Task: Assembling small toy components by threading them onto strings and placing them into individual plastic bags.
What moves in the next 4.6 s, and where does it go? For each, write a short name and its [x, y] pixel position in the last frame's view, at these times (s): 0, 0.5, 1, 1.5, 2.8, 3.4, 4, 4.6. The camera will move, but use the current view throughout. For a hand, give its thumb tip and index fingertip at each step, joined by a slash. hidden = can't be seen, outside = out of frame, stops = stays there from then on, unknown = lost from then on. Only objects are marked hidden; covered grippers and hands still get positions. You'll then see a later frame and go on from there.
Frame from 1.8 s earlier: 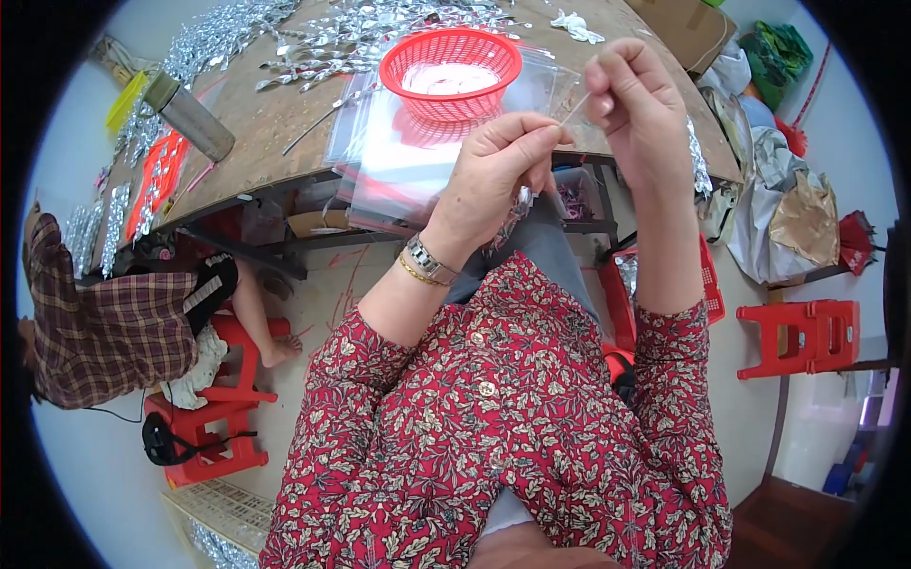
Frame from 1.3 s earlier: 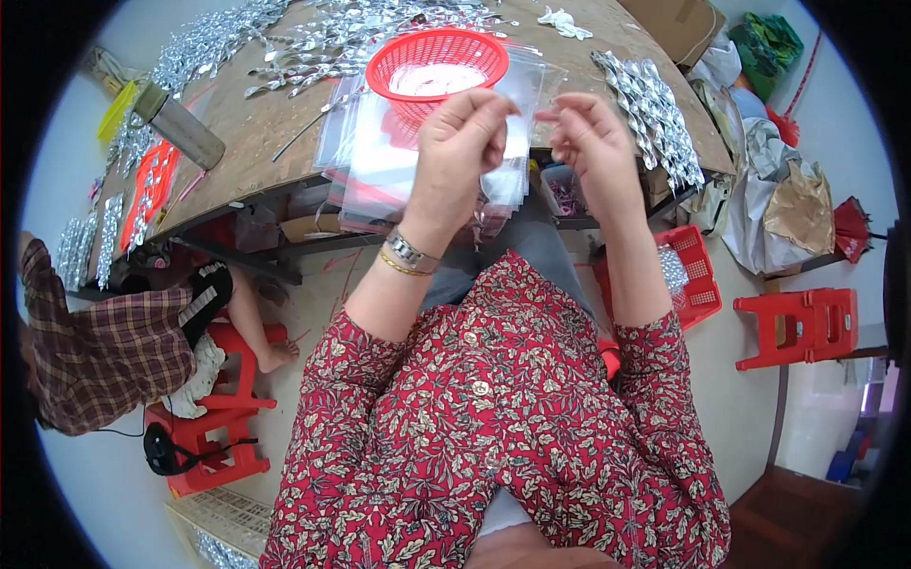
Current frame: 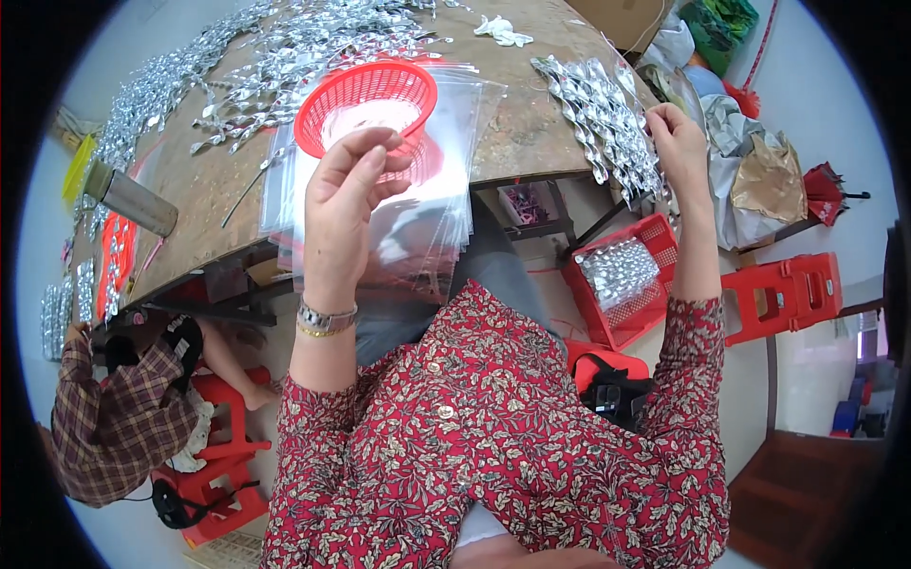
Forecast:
silver twisted spiral strip: [648, 159] [621, 143] [623, 132] hidden hidden hidden hidden hidden
silver twisted spiral strip: [285, 152] [285, 152] [285, 152] [298, 142] [386, 174] [313, 219] [300, 221] [303, 224]
left hand: [374, 153]/[386, 132] [353, 180]/[370, 170] [280, 167]/[281, 158] [288, 150]/[290, 148] [333, 272]/[326, 232] [315, 208]/[323, 191] [293, 189]/[308, 172] [290, 189]/[307, 177]
right hand: [651, 113]/[651, 119] [624, 94]/[626, 94] [618, 88]/[621, 85] [504, 150]/[502, 144] [457, 95]/[444, 100] [369, 103]/[371, 100] [361, 128]/[364, 122] [358, 108]/[366, 104]

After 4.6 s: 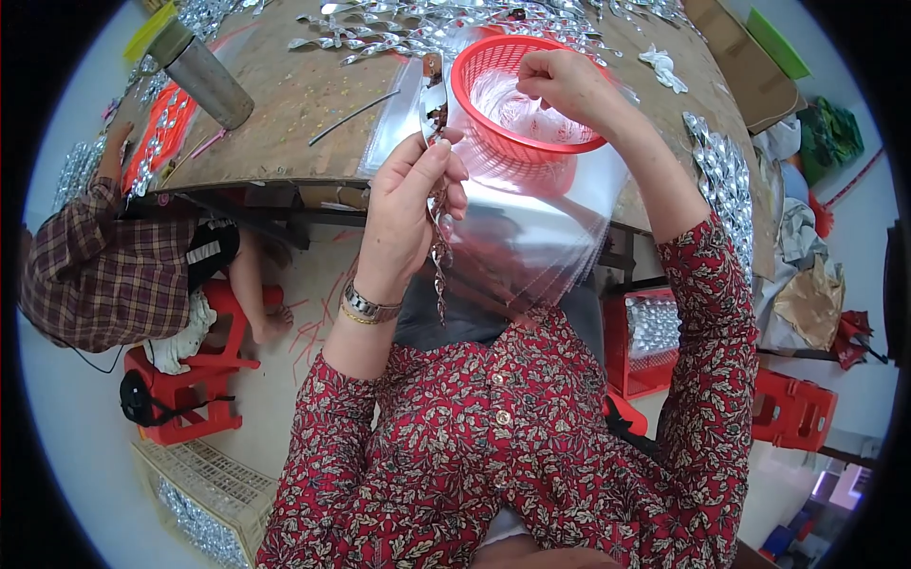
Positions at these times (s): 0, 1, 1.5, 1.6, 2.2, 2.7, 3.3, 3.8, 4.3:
silver twisted spiral strip: [436, 192] [434, 199] [429, 201] [430, 201] [468, 206] [522, 207] [532, 170] [520, 189] [549, 211]
thin white string: hidden hidden [519, 83] [516, 78] [555, 80] [592, 117] [608, 164] [596, 211] [639, 211]
left hand: [437, 145]/[458, 139] [440, 154]/[458, 151] [442, 148]/[455, 146] [447, 143]/[458, 143] [487, 122]/[498, 140] [566, 125]/[578, 141] [575, 179]/[576, 187] [561, 204]/[558, 220] [551, 199]/[575, 212]
right hand: [524, 83]/[531, 82] [512, 93]/[511, 85] [518, 67]/[525, 73] [522, 55]/[526, 64] [587, 39]/[581, 49] [614, 84]/[603, 85] [646, 161]/[634, 126] [622, 215]/[623, 212] [654, 218]/[651, 219]

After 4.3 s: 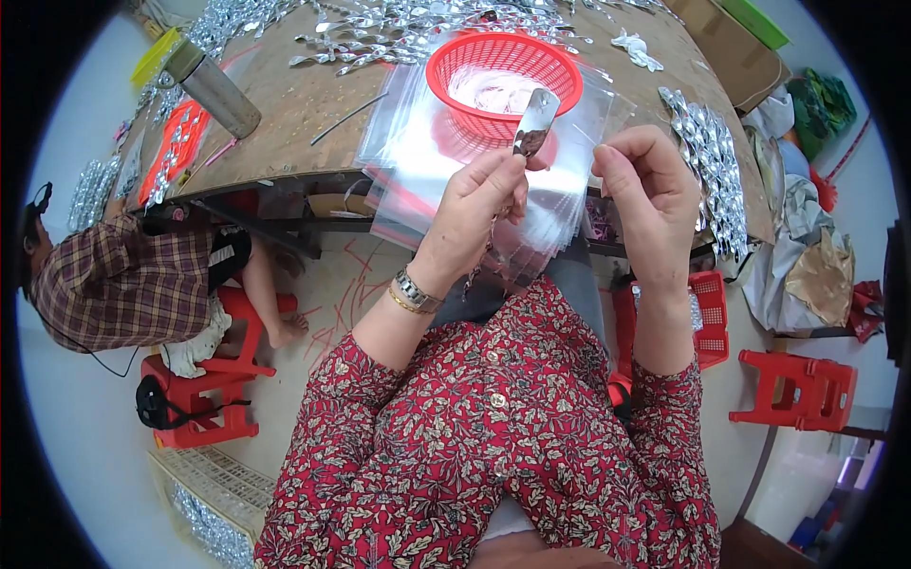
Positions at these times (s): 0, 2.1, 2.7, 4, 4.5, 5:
silver twisted spiral strip: [515, 171] [526, 178] [535, 193] [549, 248] stops
thin white string: [589, 151] hidden [582, 160] [572, 210] [572, 213] [601, 219]
left hand: [514, 157]/[541, 171] [536, 203]/[529, 187] [541, 215]/[539, 195] [560, 214]/[564, 211] [538, 193]/[545, 198] [453, 122]/[471, 132]

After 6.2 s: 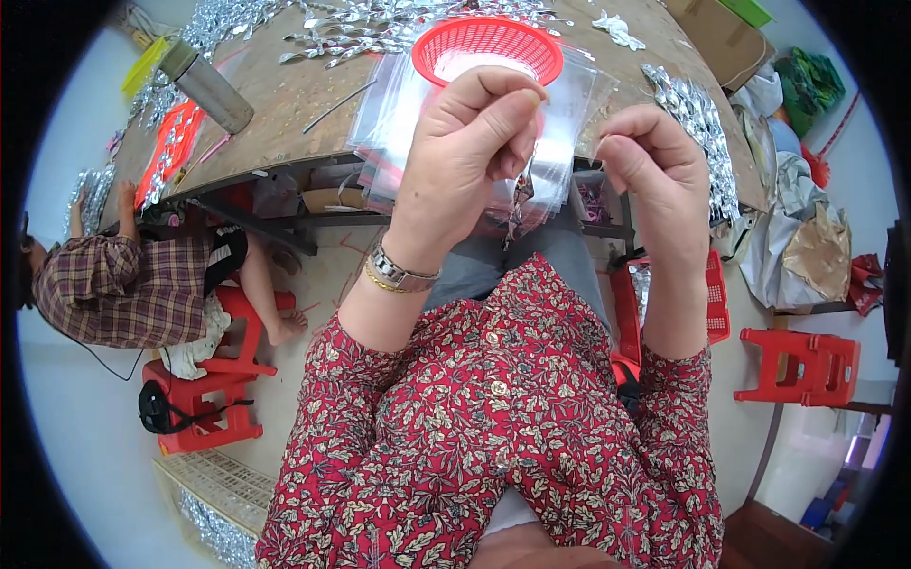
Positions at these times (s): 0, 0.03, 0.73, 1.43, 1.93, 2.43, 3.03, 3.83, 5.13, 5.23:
silver twisted spiral strip: [521, 193] [522, 194] [512, 218] [511, 227] [513, 227] [513, 227] [516, 231] [503, 242] [513, 206] [514, 207]
thin white string: [572, 142] [572, 142] [551, 135] [579, 140] [564, 145] [561, 150] [580, 141] [605, 120] [575, 102] [571, 104]
left hand: [521, 95]/[538, 96] [524, 100]/[542, 96] [542, 128]/[550, 111] [545, 142]/[555, 142] [543, 138]/[555, 137] [547, 139]/[558, 136] [559, 150]/[569, 146] [593, 134]/[603, 133] [559, 108]/[568, 111] [558, 108]/[569, 114]
right hand: [606, 141]/[600, 133] [601, 142]/[595, 132] [569, 156]/[562, 142] [603, 139]/[600, 136] [571, 160]/[579, 158] [568, 162]/[574, 161] [604, 148]/[583, 105] [622, 101]/[625, 103] [601, 147]/[606, 147] [598, 153]/[606, 150]

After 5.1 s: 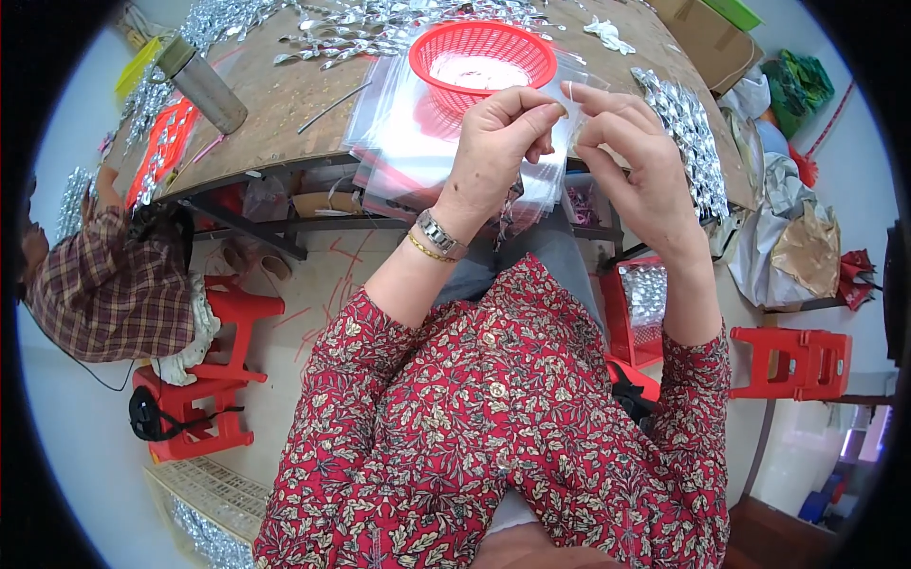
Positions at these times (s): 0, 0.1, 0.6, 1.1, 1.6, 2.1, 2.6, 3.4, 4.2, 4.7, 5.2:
silver twisted spiral strip: [510, 203] [510, 204] [508, 212] [508, 211] [513, 212] [514, 216] [511, 223] [513, 230] hidden hidden hidden
thin white string: [569, 102] [566, 105] [559, 107] [577, 124] [587, 127] [580, 131] [577, 130] [569, 124] [570, 131] stops
left hand: [554, 108]/[563, 112] [554, 109]/[563, 114] [561, 120]/[568, 131] [552, 118]/[567, 130] [563, 129]/[574, 139] [574, 143]/[583, 155] [564, 136]/[575, 143] [560, 136]/[566, 146] [558, 138]/[568, 145] [557, 139]/[568, 147] [560, 150]/[563, 151]
right hand: [594, 146]/[600, 145] [592, 152]/[600, 148] [593, 169]/[598, 163] [596, 160]/[599, 154] [609, 125]/[605, 123] [592, 118]/[585, 116] [599, 126]/[585, 124] [583, 135]/[577, 136] [589, 145]/[587, 137] stops

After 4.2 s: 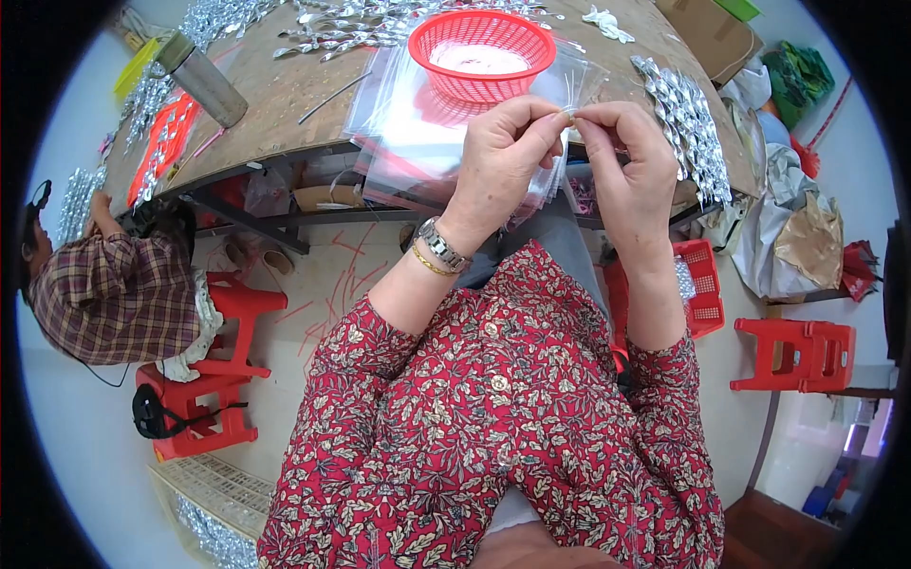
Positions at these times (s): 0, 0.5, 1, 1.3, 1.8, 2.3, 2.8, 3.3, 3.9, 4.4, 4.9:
silver twisted spiral strip: hidden hidden hidden hidden hidden hidden hidden [522, 216] [538, 206] [535, 207] [523, 205]
thin white string: [571, 111] [569, 113] [572, 117] [573, 116] [572, 115] [571, 118] [573, 126] [589, 122] [618, 123] [619, 118] [609, 99]
left hand: [559, 118]/[570, 125] [557, 119]/[570, 128] [561, 130]/[564, 132] [561, 128]/[568, 131] [560, 120]/[570, 132] [558, 118]/[567, 131] [556, 118]/[565, 132] [558, 123]/[565, 136] [582, 143]/[585, 157] [604, 115]/[614, 123] [585, 110]/[593, 118]
right hand: [590, 124]/[588, 117] [587, 124]/[587, 117] [587, 127]/[588, 120] [588, 128]/[589, 119] [582, 122]/[576, 120] [580, 124]/[569, 118] [597, 119]/[588, 119] [651, 102]/[638, 104] [671, 79]/[665, 88] [638, 75]/[636, 86] [649, 59]/[647, 70]

